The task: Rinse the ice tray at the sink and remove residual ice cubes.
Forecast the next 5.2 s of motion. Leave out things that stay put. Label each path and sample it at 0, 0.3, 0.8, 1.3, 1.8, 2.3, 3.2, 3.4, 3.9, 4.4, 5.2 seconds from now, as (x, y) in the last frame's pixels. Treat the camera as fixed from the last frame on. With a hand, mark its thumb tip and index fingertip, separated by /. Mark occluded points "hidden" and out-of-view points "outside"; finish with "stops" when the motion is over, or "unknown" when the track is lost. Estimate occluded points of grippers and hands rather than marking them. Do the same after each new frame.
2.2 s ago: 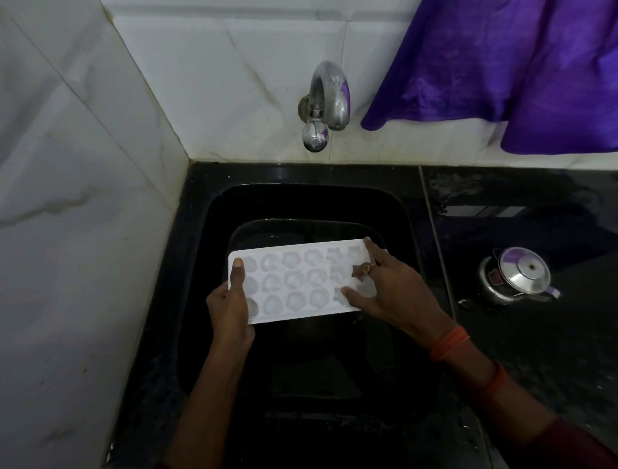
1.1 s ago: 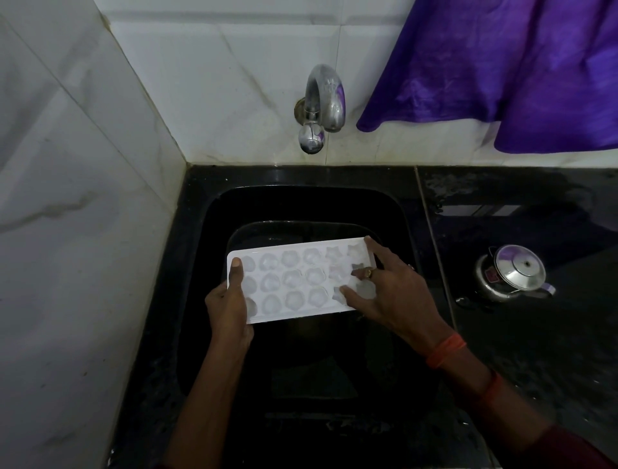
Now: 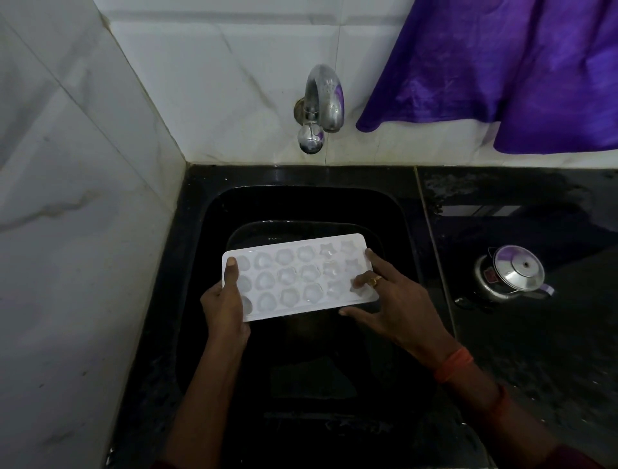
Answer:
right hand: (341, 317)/(354, 287) (343, 315)/(352, 287) (342, 311)/(348, 283) (350, 313)/(352, 291) (352, 316)/(357, 298) (353, 314)/(358, 293) (354, 315)/(357, 293) (354, 314)/(355, 290) (351, 320)/(348, 289) (350, 320)/(347, 306) (343, 320)/(343, 302)

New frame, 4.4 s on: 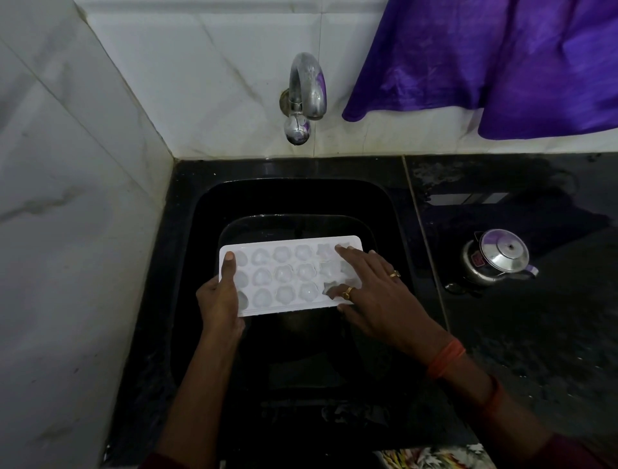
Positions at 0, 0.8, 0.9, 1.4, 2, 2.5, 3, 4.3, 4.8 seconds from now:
right hand: (342, 307)/(338, 294) (334, 307)/(334, 290) (334, 305)/(332, 285) (333, 300)/(334, 282) (329, 304)/(331, 267) (320, 303)/(325, 263) (320, 305)/(328, 269) (321, 311)/(331, 269) (322, 311)/(330, 269)

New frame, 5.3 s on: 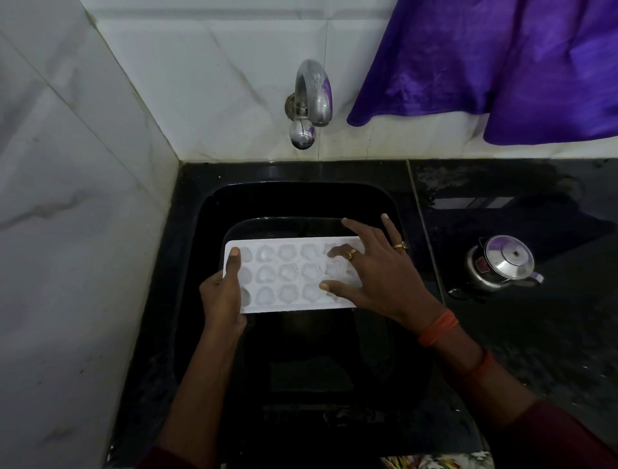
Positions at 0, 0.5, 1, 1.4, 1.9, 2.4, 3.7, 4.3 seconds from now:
right hand: (323, 282)/(334, 252) (328, 268)/(332, 253) (332, 272)/(335, 254) (333, 270)/(333, 253) (331, 269)/(335, 254) (330, 273)/(335, 256) stops

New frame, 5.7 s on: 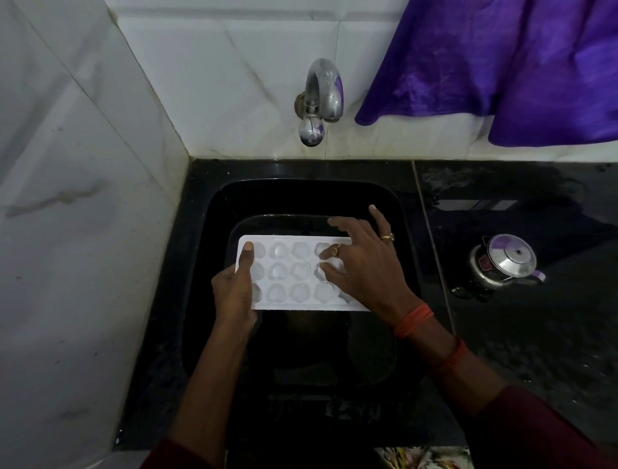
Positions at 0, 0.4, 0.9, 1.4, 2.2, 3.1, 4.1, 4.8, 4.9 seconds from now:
right hand: (323, 265)/(328, 260) (323, 266)/(327, 257) (321, 268)/(323, 255) (317, 266)/(322, 254) (319, 268)/(326, 253) (320, 279)/(326, 269) (319, 291)/(330, 279) (318, 287)/(331, 274) (318, 287)/(328, 273)

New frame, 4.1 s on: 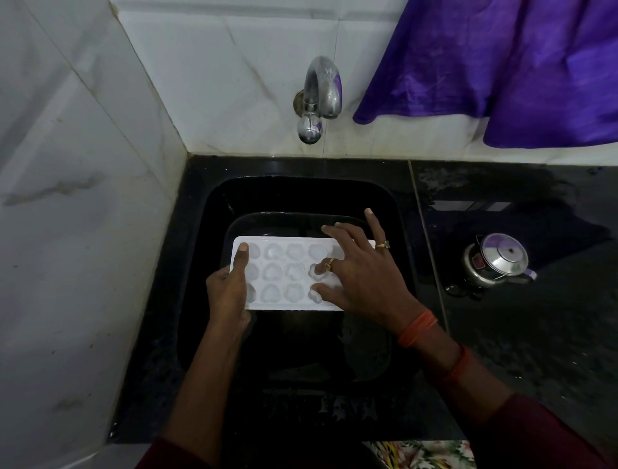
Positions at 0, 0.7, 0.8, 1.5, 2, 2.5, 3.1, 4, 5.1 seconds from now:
white plastic ice tray: (305, 274) (304, 271) (304, 271) (301, 267) (299, 264) stops
left hand: (247, 245)/(255, 264) (247, 243)/(254, 264) (247, 243)/(254, 264) (244, 239)/(249, 260) (241, 237)/(246, 257) stops
right hand: (315, 286)/(327, 275) (314, 282)/(327, 270) (315, 282)/(324, 269) (315, 278)/(320, 268) (309, 277)/(314, 266) (309, 274)/(315, 266) (306, 273)/(309, 266) (310, 274)/(318, 266) (310, 269)/(313, 260)

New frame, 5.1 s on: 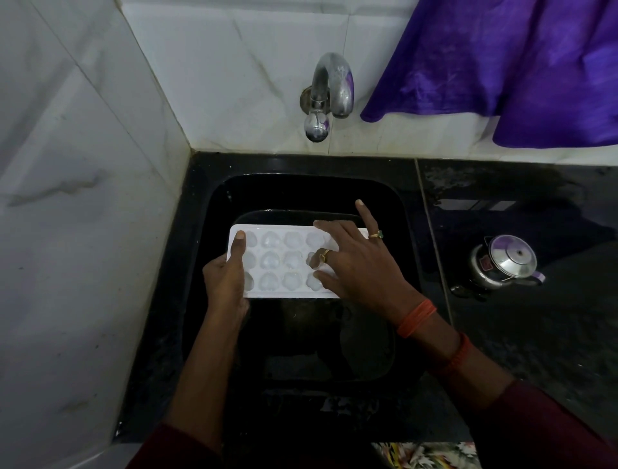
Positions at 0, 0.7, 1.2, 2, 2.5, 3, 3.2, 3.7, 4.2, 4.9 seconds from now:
right hand: (318, 271)/(320, 261) (308, 304)/(321, 280) (317, 300)/(328, 283) (322, 300)/(330, 293) (324, 304)/(329, 297) (315, 307)/(326, 296) (318, 310)/(325, 295) (319, 305)/(324, 289) (316, 298)/(324, 289) (319, 288)/(327, 275)

